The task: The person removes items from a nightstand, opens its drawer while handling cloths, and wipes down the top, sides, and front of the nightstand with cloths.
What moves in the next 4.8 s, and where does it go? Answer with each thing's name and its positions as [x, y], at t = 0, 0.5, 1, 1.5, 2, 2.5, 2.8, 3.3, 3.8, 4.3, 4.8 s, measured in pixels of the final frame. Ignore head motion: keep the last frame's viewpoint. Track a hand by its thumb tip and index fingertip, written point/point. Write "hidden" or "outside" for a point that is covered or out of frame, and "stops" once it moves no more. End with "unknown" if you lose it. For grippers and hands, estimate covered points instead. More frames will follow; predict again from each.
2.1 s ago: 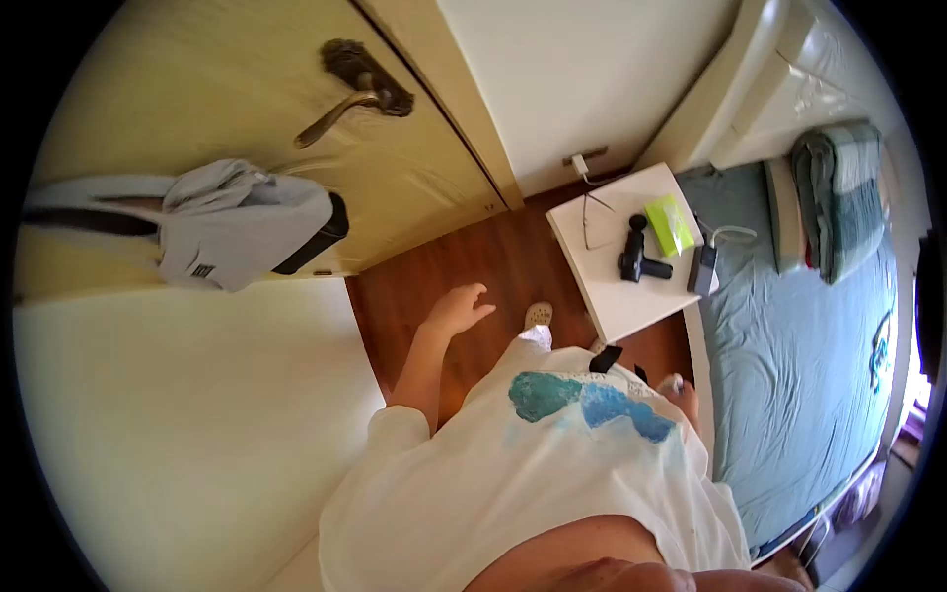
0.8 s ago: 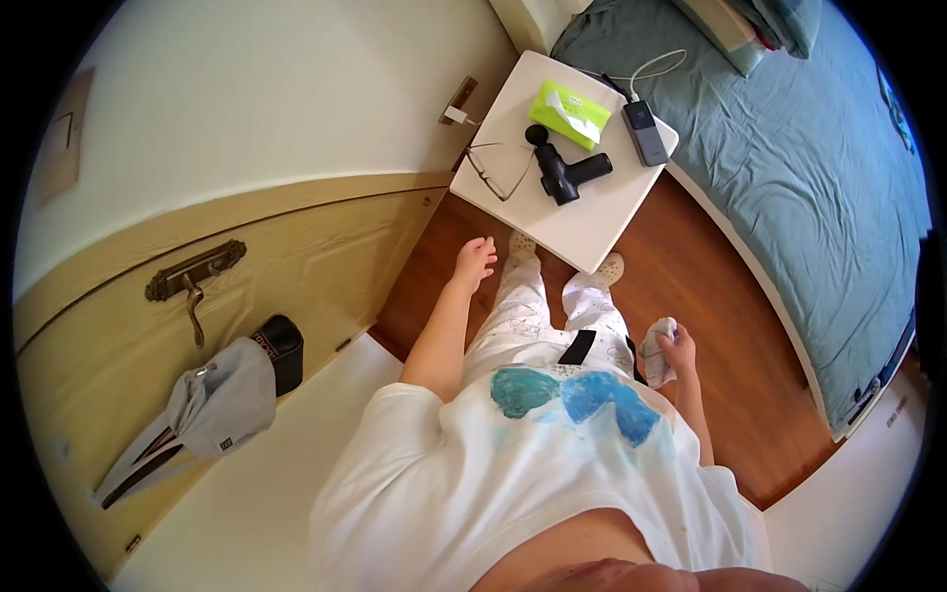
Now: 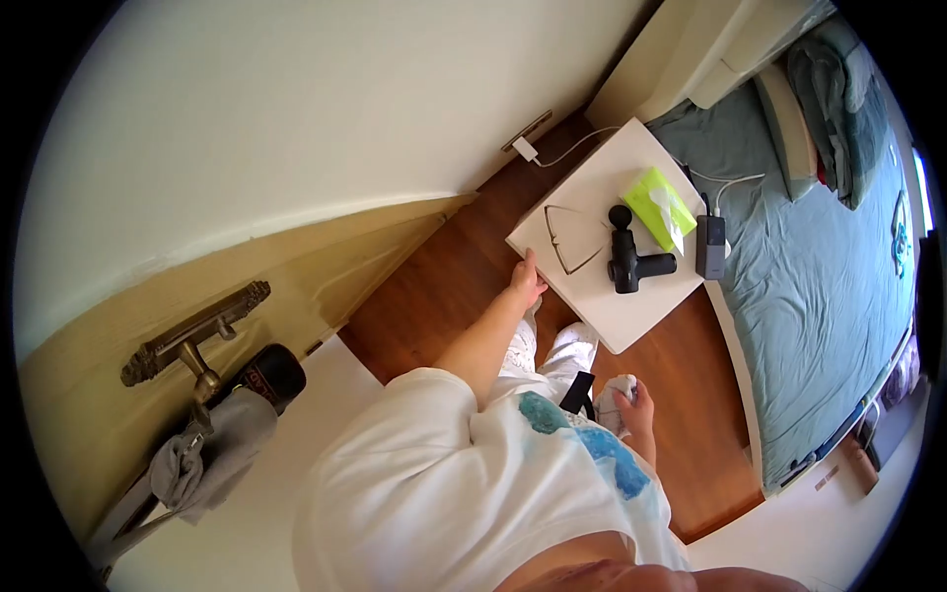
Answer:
crumpled white cloth: [616, 400] [604, 407] [585, 409] [612, 397] [668, 311] [641, 377] [662, 378] [714, 362] [723, 362] [723, 347] [742, 281]
dark power bank with cable: [710, 246] [710, 246] [710, 246] [710, 246] [710, 246] [710, 246] [710, 246] [700, 241] [741, 176] [742, 149] [742, 149]
left hand: [530, 247]/[543, 255] [534, 237]/[541, 246] [548, 288]/[539, 287] [626, 281]/[655, 274] [605, 303]/[642, 279] [625, 314]/[656, 280] [690, 294]/[679, 257] [720, 255]/[695, 240] [770, 170]/[761, 174] [733, 248]/[738, 219] [679, 253]/[680, 209]
right hand: [616, 393]/[628, 379] [604, 399]/[619, 386] [587, 404]/[600, 391] [618, 393]/[628, 384] [658, 321]/[671, 308] [638, 381]/[655, 369] [660, 382]/[676, 372] [710, 366]/[719, 357] [722, 364]/[728, 355] [723, 348]/[730, 337] [739, 286]/[750, 271]

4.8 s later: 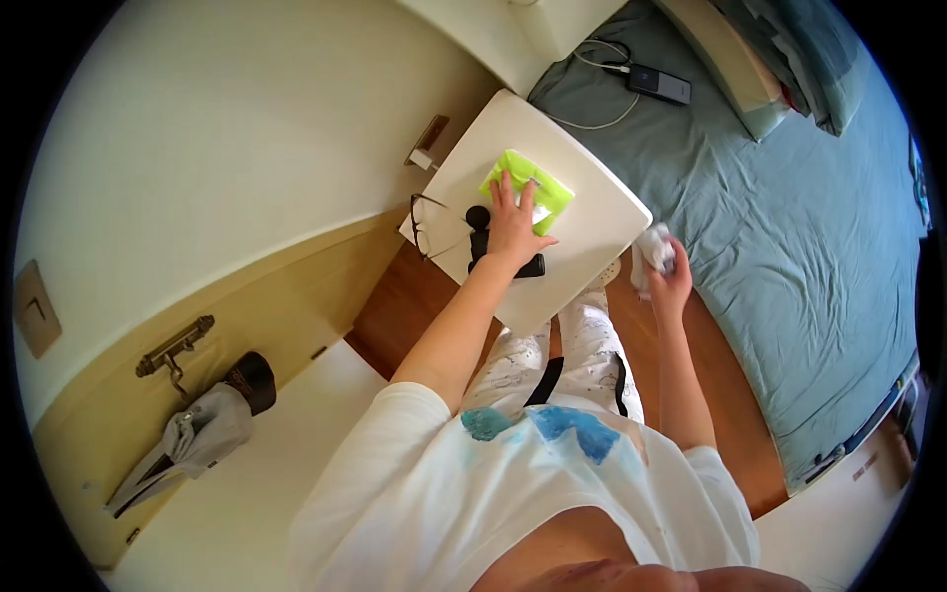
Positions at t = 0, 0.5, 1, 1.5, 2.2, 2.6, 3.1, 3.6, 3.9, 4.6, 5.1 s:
crumpled white cloth: [653, 253] [597, 250] [469, 117] [559, 163] [606, 259] [610, 220] [612, 219] [616, 228] [592, 187] [582, 224] [583, 228]
green tissue pack: [527, 191] [504, 199] [506, 208] [507, 210] [509, 202] [510, 202] [508, 203] [509, 202] [506, 207] [517, 195] [535, 175]
left hand: [546, 233]/[531, 184] [516, 238]/[507, 194] [503, 231]/[512, 203] [504, 231]/[514, 203] [508, 234]/[528, 191] [503, 227]/[528, 191] [502, 227]/[528, 191] [505, 227]/[528, 192] [508, 235]/[525, 194] [526, 222]/[531, 180] [439, 240]/[419, 226]
right hand: [648, 261]/[664, 238] [595, 270]/[591, 246] [499, 132]/[464, 122] [572, 177]/[549, 162] [608, 278]/[600, 252] [588, 223]/[619, 208] [591, 219]/[626, 210] [602, 225]/[631, 215] [570, 195]/[603, 172] [586, 244]/[568, 215] [584, 241]/[578, 213]

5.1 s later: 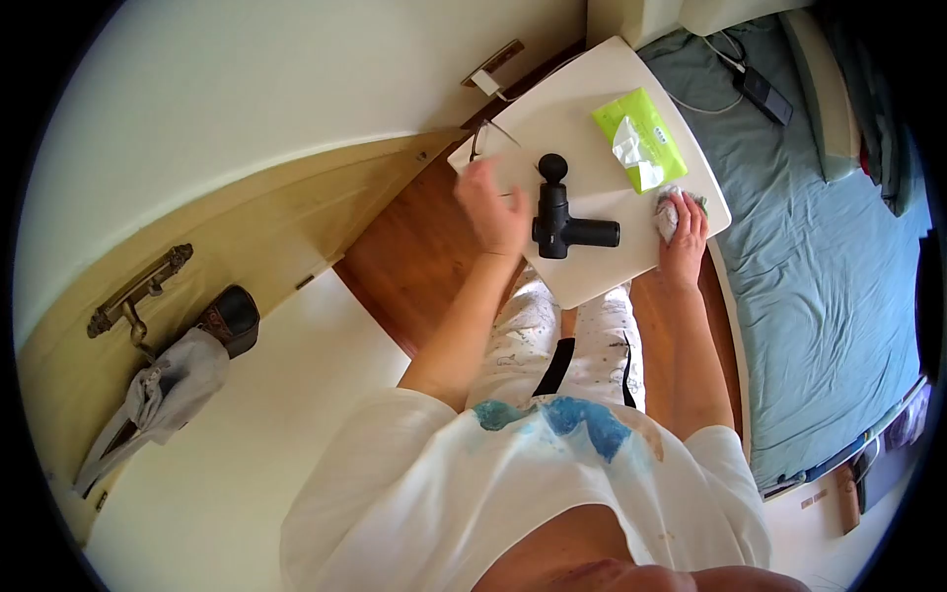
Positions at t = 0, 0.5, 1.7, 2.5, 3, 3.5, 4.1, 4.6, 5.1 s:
crumpled white cloth: [673, 213] hidden [673, 212] [471, 166] [641, 244] [658, 237] [678, 261] [665, 258] [663, 261]
black massage gun: [555, 219] [555, 219] [556, 221] [459, 311] [510, 221] [517, 198] [502, 196] stops
dark-framed eyeglasses: [478, 142] [463, 110] [570, 92] stops
left hand: [518, 184]/[499, 160] [461, 139]/[461, 143] [570, 200]/[530, 170] [448, 288]/[423, 278] [514, 196]/[482, 164] [542, 189]/[516, 156] [667, 227]/[686, 214] stops

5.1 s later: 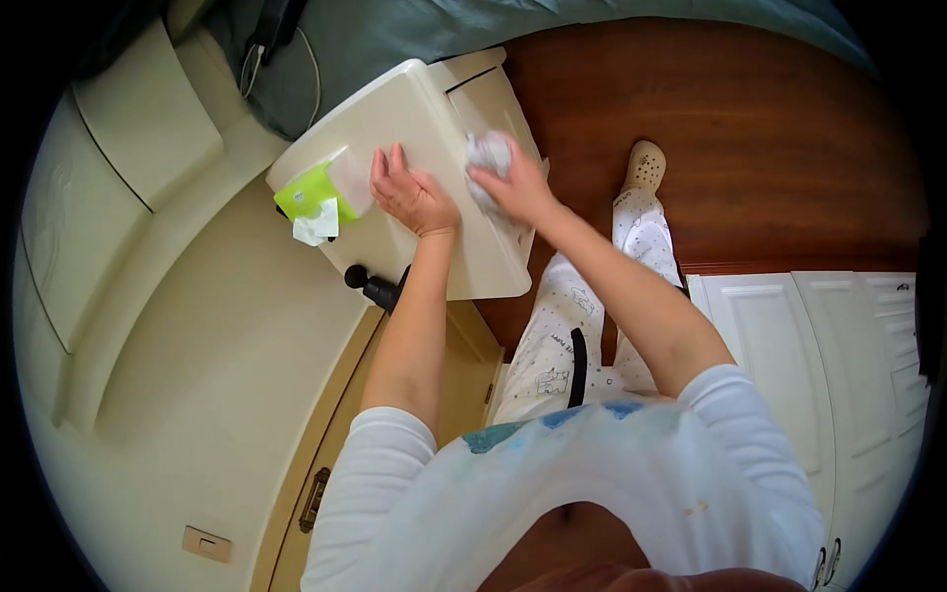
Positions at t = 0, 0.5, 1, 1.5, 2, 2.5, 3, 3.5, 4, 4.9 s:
crumpled white cloth: [488, 163] [541, 268] [336, 108] [354, 121] [354, 126] [424, 128] [428, 153] [429, 172] [427, 168] [626, 254]
white nightstand drawer: [500, 126] [500, 126] [500, 126] [500, 126] [500, 126] [500, 126] [500, 126] [497, 147] [552, 132] [577, 143]
left hand: [415, 172]/[399, 144] [412, 170]/[391, 147] [402, 176]/[375, 153] [396, 188]/[364, 174] [584, 204]/[561, 219] [693, 165]/[689, 178] [631, 180]/[622, 176] [480, 164]/[478, 165] [564, 156]/[561, 156] [589, 145]/[581, 143]
right hand: [471, 175]/[489, 135] [532, 283]/[545, 252] [366, 132]/[312, 115] [371, 120]/[332, 124] [370, 132]/[331, 134] [435, 122]/[413, 161] [425, 153]/[418, 203] [439, 164]/[413, 204] [434, 167]/[411, 204] [612, 231]/[625, 270]

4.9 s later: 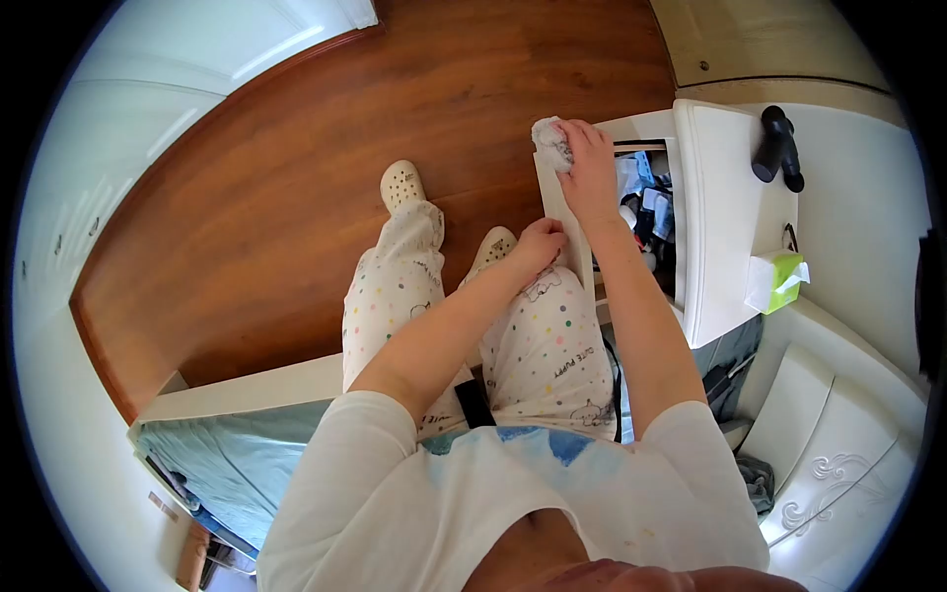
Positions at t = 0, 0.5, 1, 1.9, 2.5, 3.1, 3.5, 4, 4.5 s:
crumpled white cloth: [552, 144] [575, 249] [571, 226] [594, 304] [605, 326] [598, 322] [598, 283] [597, 324] [615, 324]
white nightstand drawer: [559, 215] [566, 210] [562, 216] [572, 222] [572, 222] [578, 221] [575, 210] [577, 222] [578, 234]
left hand: [565, 237]/[568, 233] [564, 235]/[569, 229] [562, 237]/[570, 235] [482, 256]/[492, 245] [540, 239]/[544, 233] [596, 275]/[584, 259] [592, 252]/[582, 249] stops
right hand: [569, 171]/[558, 129] [591, 265]/[576, 233] [585, 236]/[571, 206] [595, 315]/[600, 294] [588, 336]/[612, 310] [593, 323]/[611, 310] [598, 296]/[609, 272] [591, 326]/[606, 306] [614, 338]/[632, 312]

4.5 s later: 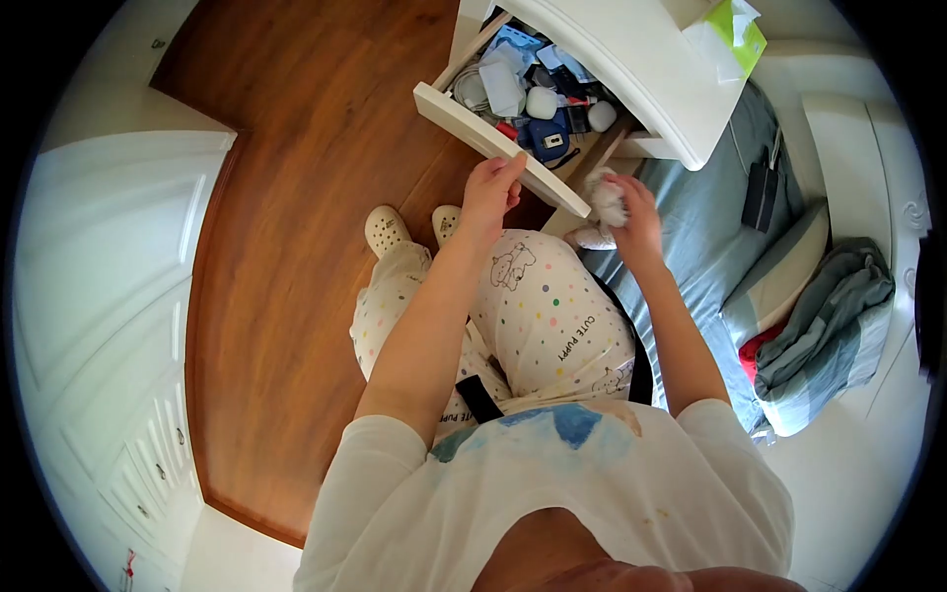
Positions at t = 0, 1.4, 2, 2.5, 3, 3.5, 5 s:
crumpled white cloth: [605, 201] [535, 183] [508, 175] [482, 159] [455, 146] [445, 134] [602, 215]
white nightstand drawer: [500, 149] [490, 134] [485, 144] [481, 149] [482, 149] [481, 152] [500, 137]
left hand: [520, 156]/[518, 166] [468, 140]/[501, 140] [467, 148]/[492, 148] [468, 149]/[490, 146] [482, 156]/[495, 156] [477, 159]/[490, 158] [492, 149]/[507, 147]
right hand: [617, 215]/[611, 178] [564, 173]/[527, 146] [530, 173]/[495, 146] [511, 157]/[465, 127] [487, 147]/[438, 117] [472, 143]/[428, 112] [613, 221]/[608, 186]

